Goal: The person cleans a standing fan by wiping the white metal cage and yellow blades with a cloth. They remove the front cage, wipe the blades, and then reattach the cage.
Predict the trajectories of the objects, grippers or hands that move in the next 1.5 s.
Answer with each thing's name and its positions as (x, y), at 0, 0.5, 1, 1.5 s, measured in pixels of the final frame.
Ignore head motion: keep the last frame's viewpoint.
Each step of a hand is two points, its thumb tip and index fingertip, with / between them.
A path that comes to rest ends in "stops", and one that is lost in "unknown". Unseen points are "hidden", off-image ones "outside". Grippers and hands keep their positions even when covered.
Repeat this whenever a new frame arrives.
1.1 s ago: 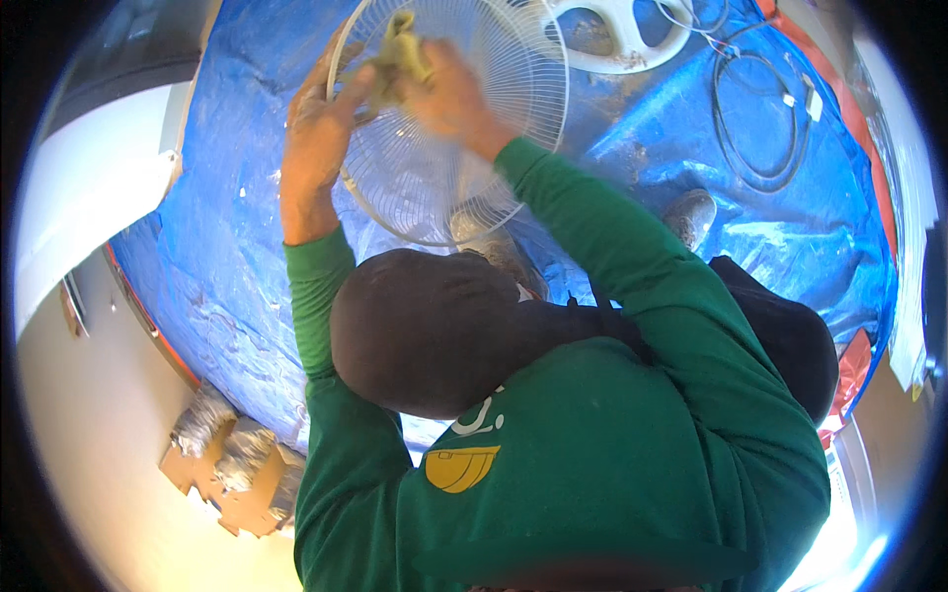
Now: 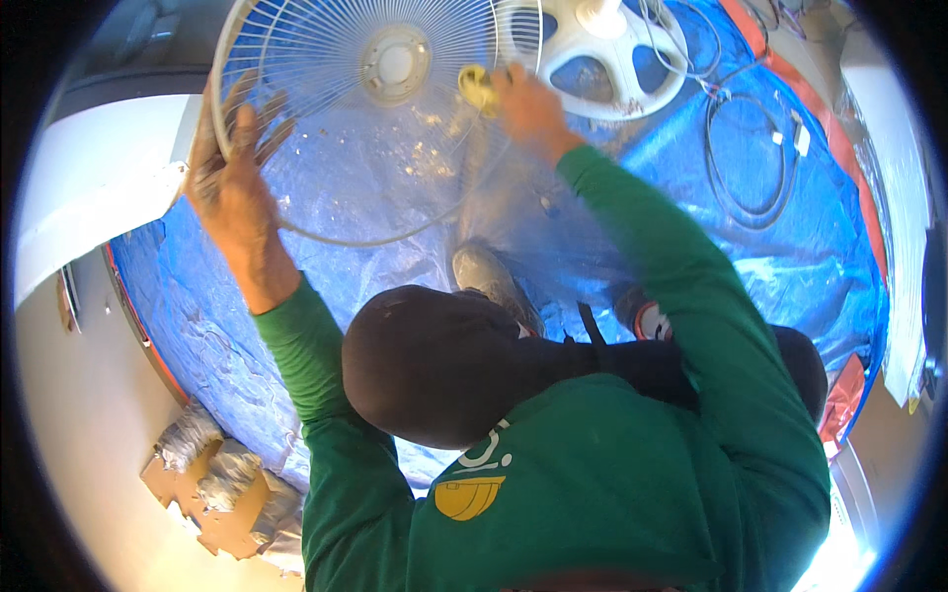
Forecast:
white wire fan cage: (385, 77) (406, 85) (356, 61) (404, 51)
yellow cloth: (477, 89) (345, 28) outside (392, 24)
left hand: (247, 113)/(232, 83) (283, 108)/(271, 82) (204, 158)/(196, 135) (248, 117)/(244, 92)
right hand: (492, 100)/(493, 81) (361, 27)/outside outside outside

